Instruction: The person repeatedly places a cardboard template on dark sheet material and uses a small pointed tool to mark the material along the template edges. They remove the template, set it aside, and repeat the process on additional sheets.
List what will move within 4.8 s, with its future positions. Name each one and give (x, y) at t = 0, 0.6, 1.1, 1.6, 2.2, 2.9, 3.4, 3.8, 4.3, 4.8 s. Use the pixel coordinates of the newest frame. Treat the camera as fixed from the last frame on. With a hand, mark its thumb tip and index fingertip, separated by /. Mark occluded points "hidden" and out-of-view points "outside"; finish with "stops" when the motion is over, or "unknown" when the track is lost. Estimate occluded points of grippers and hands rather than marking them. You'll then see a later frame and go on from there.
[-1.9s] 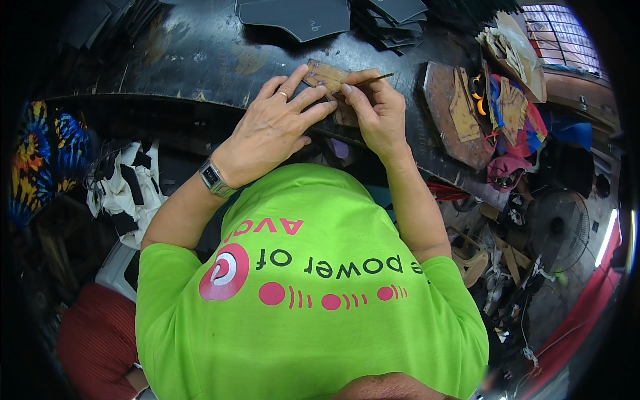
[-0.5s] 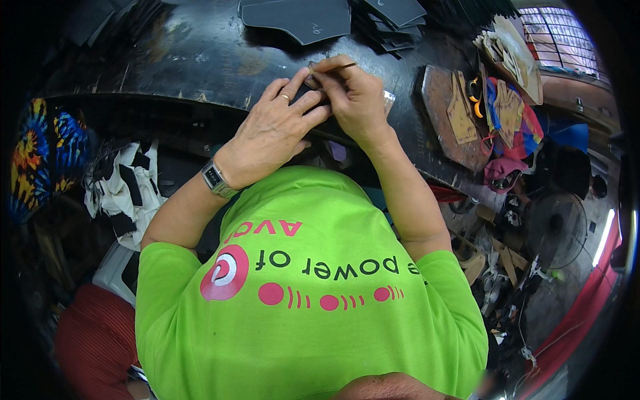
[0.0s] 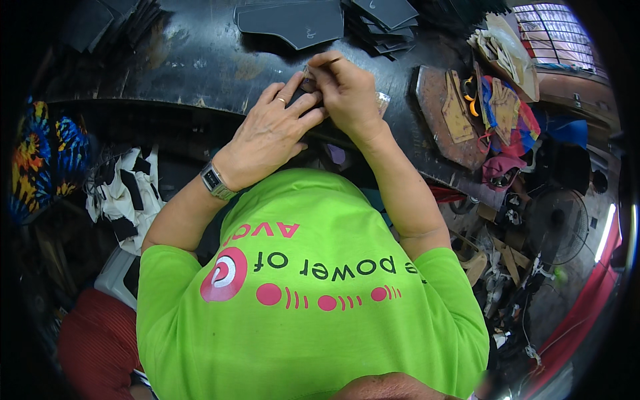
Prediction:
brown cardboard template: (342, 93) (348, 104) (404, 3) (412, 5) (341, 106) (335, 107) (336, 108) (336, 109) (336, 109) (341, 109)
thin pointed marking tool: (325, 63) (382, 94) (448, 12) (414, 49) (375, 94) (365, 89) (366, 91) (382, 95) (382, 94) (430, 103)
dark cut sheet: hidden (348, 109) (411, 5) outside outside outside outside hidden hidden hidden
dark cut sheet: (294, 21) (294, 21) (301, 20) (300, 13) (323, 106) (334, 110) (335, 111) (336, 112) (338, 112) (341, 112)
left hand: (300, 142)/(325, 110) (314, 110)/(322, 82) (299, 52)/(297, 26) (297, 38)/(298, 27) (295, 101)/(294, 87) (291, 96)/(294, 86) (305, 134)/(318, 107) (308, 132)/(318, 107) (315, 137)/(323, 109) (315, 137)/(327, 111)
right hand: (318, 64)/(317, 60) (362, 112)/(377, 91) (422, 18)/(424, 15) (438, 14)/(436, 12) (362, 111)/(360, 93) (357, 108)/(355, 91) (359, 108)/(358, 92) (376, 106)/(375, 98) (375, 106)/(375, 98) (416, 95)/(404, 89)

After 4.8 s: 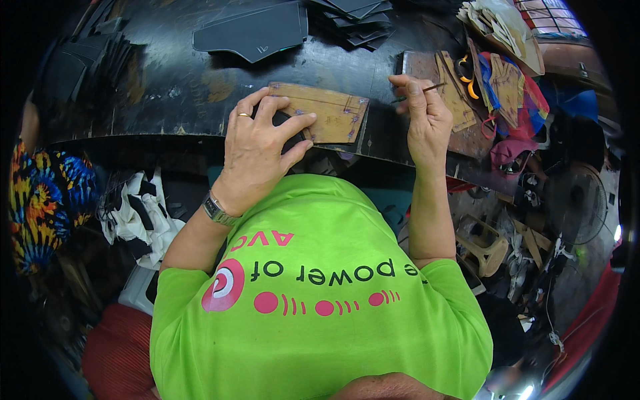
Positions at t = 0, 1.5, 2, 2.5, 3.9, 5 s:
brown cardboard template: (324, 112) (325, 111) (323, 110) (326, 111) (316, 97) (321, 105)
thin pointed marking tool: (420, 92) (373, 126) (374, 109) (370, 125) (314, 118) (288, 82)
left hand: (302, 144)/(309, 117) (304, 139)/(309, 117) (306, 138)/(309, 117) (306, 140)/(311, 116) (282, 160)/(300, 125) (282, 159)/(297, 127)
right hand: (402, 85)/(390, 80) (357, 135)/(355, 128) (358, 112)/(356, 105) (358, 122)/(356, 115) (302, 113)/(301, 107) (279, 85)/(277, 78)

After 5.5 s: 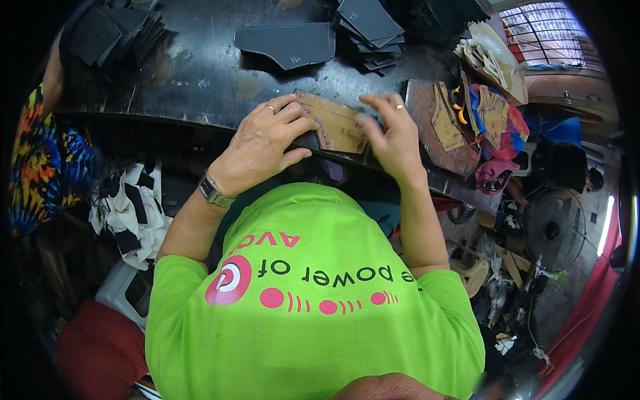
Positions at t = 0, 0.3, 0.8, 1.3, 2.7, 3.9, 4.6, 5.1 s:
brown cardboard template: (334, 123) (335, 125) outside (381, 62) (330, 120) stops
thin pointed marking tool: (351, 112) (374, 122) (398, 4) (425, 77) (357, 101) (359, 107) (415, 112) (392, 114)
dark cut sheet: (334, 126) (330, 126) (358, 6) (372, 29) stops
dark cut sheet: (286, 44) (286, 44) (289, 41) (331, 116) (330, 122) (332, 122) (337, 122) hidden
left hand: (302, 151)/(314, 125) (290, 91)/(291, 76) (290, 68)/(290, 50) (326, 145)/(335, 135) (293, 111)/(295, 98) (316, 143)/(319, 108) (317, 143)/(327, 109) (318, 143)/(326, 108)
right hand: (359, 120)/(364, 100) (355, 132)/(365, 124) (380, 8)/(388, 6) (406, 81)/(402, 69) (352, 114)/(352, 104) (353, 112)/(356, 103) (403, 106)/(391, 102) (375, 118)/(373, 112)

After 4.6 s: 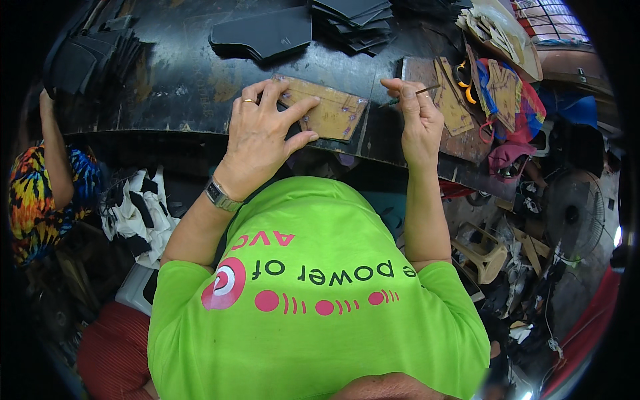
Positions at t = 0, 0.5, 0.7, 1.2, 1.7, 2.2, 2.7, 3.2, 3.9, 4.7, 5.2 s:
brown cardboard template: (326, 109) (325, 109) (326, 108) (325, 108) (327, 108) (327, 106) (327, 106) (327, 107) (323, 102) (314, 96) (310, 91)
thin pointed marking tool: (413, 94) (389, 98) (384, 97) (392, 104) (386, 113) (373, 126) (362, 144) (361, 112) (353, 109) (339, 110) (327, 99)
left hand: (308, 136)/(313, 99) (309, 135)/(313, 98) (310, 135)/(314, 98) (309, 134)/(314, 99) (311, 133)/(315, 98) (310, 133)/(316, 98) (310, 132)/(316, 99) (310, 134)/(315, 99) (311, 133)/(314, 98) (285, 151)/(302, 108) (284, 150)/(299, 112)
right hand: (398, 88)/(385, 84) (370, 103)/(368, 97) (369, 97)/(369, 92) (376, 104)/(372, 101) (368, 116)/(365, 113) (355, 137)/(355, 128) (352, 137)/(348, 134) (348, 107)/(345, 105) (330, 118)/(326, 112) (316, 117)/(313, 111) (307, 104)/(305, 99)

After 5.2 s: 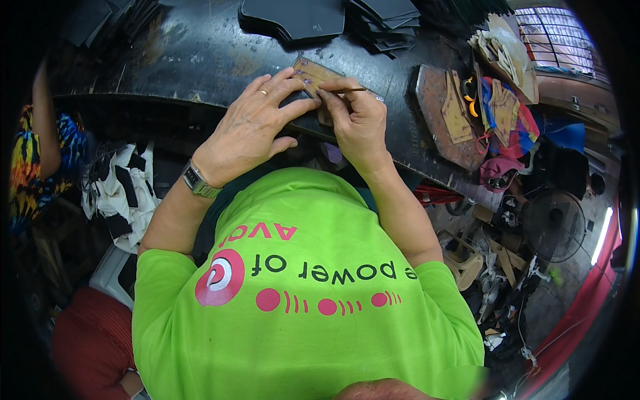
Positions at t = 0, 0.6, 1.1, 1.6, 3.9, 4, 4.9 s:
brown cardboard template: (328, 81) (332, 86) (333, 89) (333, 88) (333, 95) (333, 95) (325, 92)
thin pointed marking tool: (344, 91) (329, 79) (340, 60) (325, 56) (380, 75) (376, 73) (359, 84)
dark cut sheet: (295, 15) (295, 15) (295, 15) (295, 15) (314, 85) (318, 87) (325, 95)
left hand: (291, 137)/(314, 100) (289, 138)/(312, 101) (292, 137)/(312, 103) (293, 136)/(312, 103) (285, 86)/(285, 70) (280, 83)/(281, 66) (282, 75)/(285, 64)
right hand: (323, 93)/(322, 88) (315, 78)/(311, 70) (318, 69)/(316, 64) (308, 62)/(308, 56) (369, 91)/(366, 80) (357, 90)/(356, 77) (352, 85)/(353, 79)

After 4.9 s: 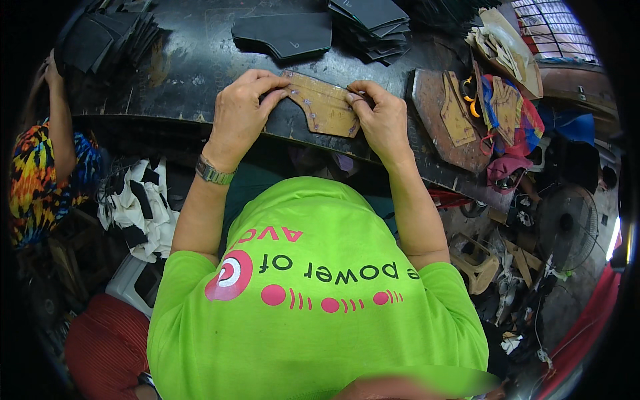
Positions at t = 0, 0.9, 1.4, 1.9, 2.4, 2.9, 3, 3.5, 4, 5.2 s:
thin pointed marking tool: (357, 94) (378, 91) (374, 90) (406, 105) (390, 101) (377, 117) (395, 110) (385, 107) (376, 111) (336, 103)
left hand: (281, 91)/(283, 80) (305, 138)/(317, 105) (313, 132)/(320, 105) (312, 132)/(322, 104) (311, 131)/(321, 104) (311, 130)/(323, 102) (312, 130)/(321, 103) (311, 129)/(323, 101) (313, 128)/(324, 100) (294, 139)/(302, 109)
right hand: (350, 95)/(351, 89) (365, 100)/(369, 93) (367, 100)/(369, 96) (400, 99)/(387, 94) (375, 103)/(375, 97) (366, 118)/(363, 112) (384, 112)/(381, 106) (370, 110)/(366, 104) (362, 109)/(362, 102) (320, 112)/(320, 105)

